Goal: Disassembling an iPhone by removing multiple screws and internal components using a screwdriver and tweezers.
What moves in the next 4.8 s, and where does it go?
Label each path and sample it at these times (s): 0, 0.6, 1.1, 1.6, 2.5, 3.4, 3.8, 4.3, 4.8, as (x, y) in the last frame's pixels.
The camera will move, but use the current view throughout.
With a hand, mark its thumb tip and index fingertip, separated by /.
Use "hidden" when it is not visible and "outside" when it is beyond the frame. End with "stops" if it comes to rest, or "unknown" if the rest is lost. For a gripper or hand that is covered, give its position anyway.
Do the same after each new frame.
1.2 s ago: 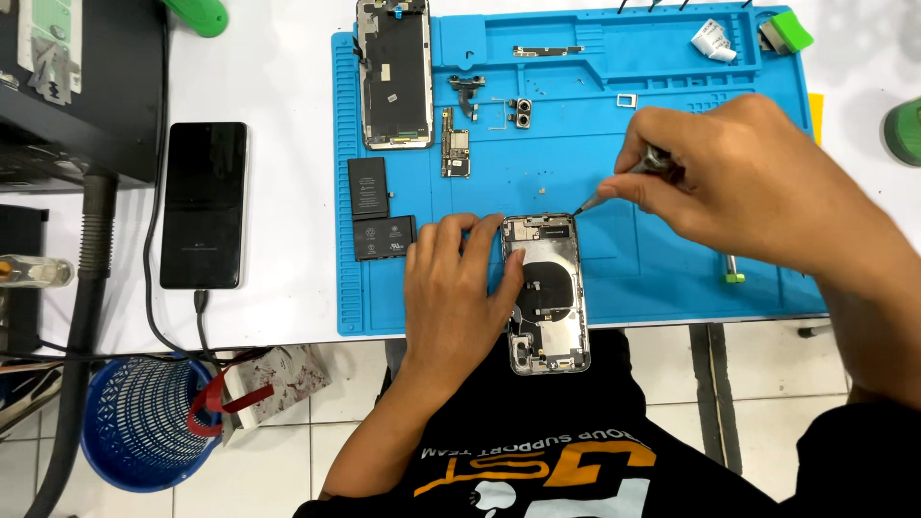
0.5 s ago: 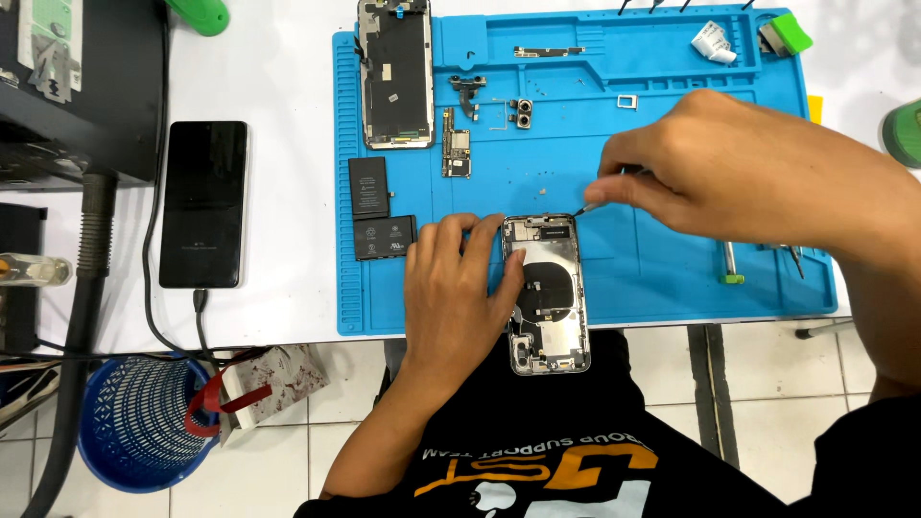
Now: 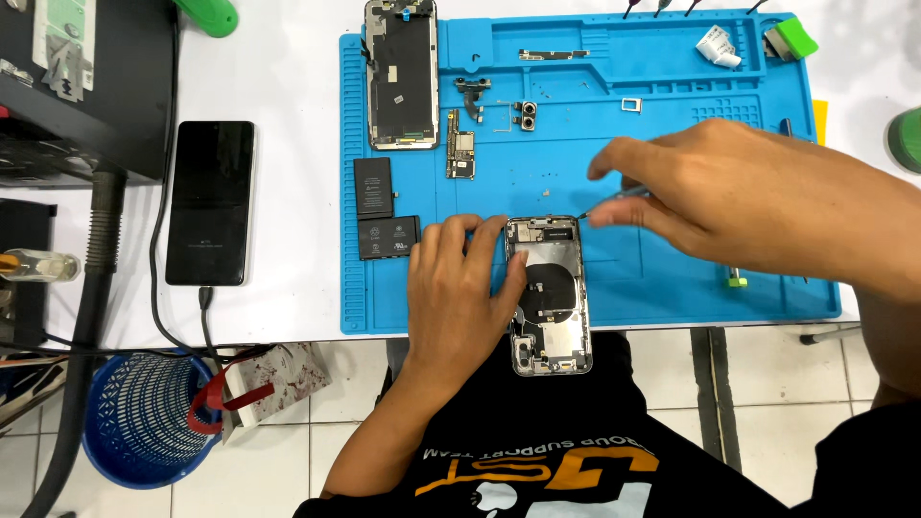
silver precision screwdriver: (633, 191) (633, 201) (656, 155) (658, 145) (649, 211) (669, 199) (632, 210) (626, 211) (611, 220)
right hand: (604, 229)/(602, 174) (633, 220)/(617, 205) (667, 167)/(645, 147) (669, 143)/(656, 136) (675, 236)/(589, 168) (668, 213)/(651, 196) (634, 222)/(626, 212) (625, 219)/(629, 213) (625, 224)/(602, 228)

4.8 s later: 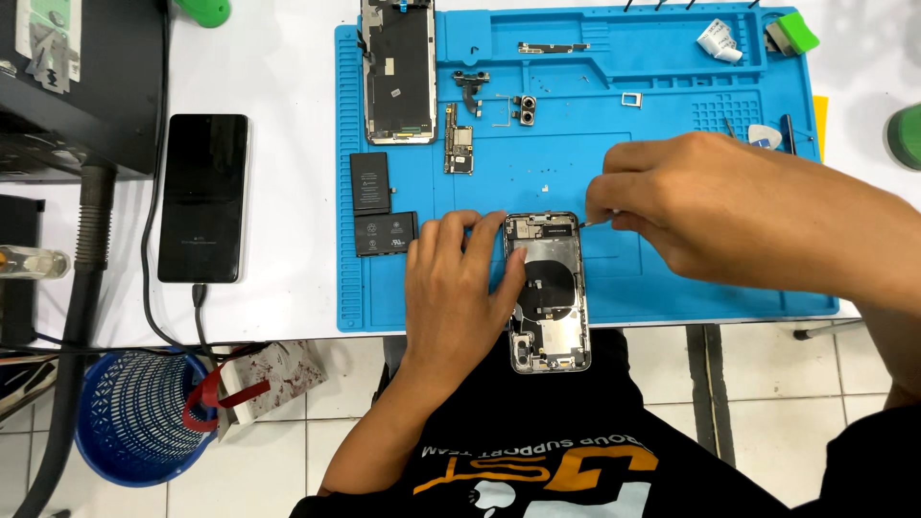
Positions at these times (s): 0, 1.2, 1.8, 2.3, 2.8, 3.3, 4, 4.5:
left hand: (519, 247)/(499, 213) (518, 248)/(498, 214) (519, 248)/(499, 214) (518, 247)/(498, 215) (517, 248)/(501, 215) (519, 248)/(499, 214) (518, 248)/(498, 214) (511, 267)/(541, 218)
right hand: (624, 221)/(601, 225) (604, 246)/(601, 203) (622, 226)/(619, 209) (632, 235)/(630, 219) (641, 218)/(612, 216) (639, 225)/(613, 217) (621, 218)/(617, 227) (602, 244)/(611, 215)

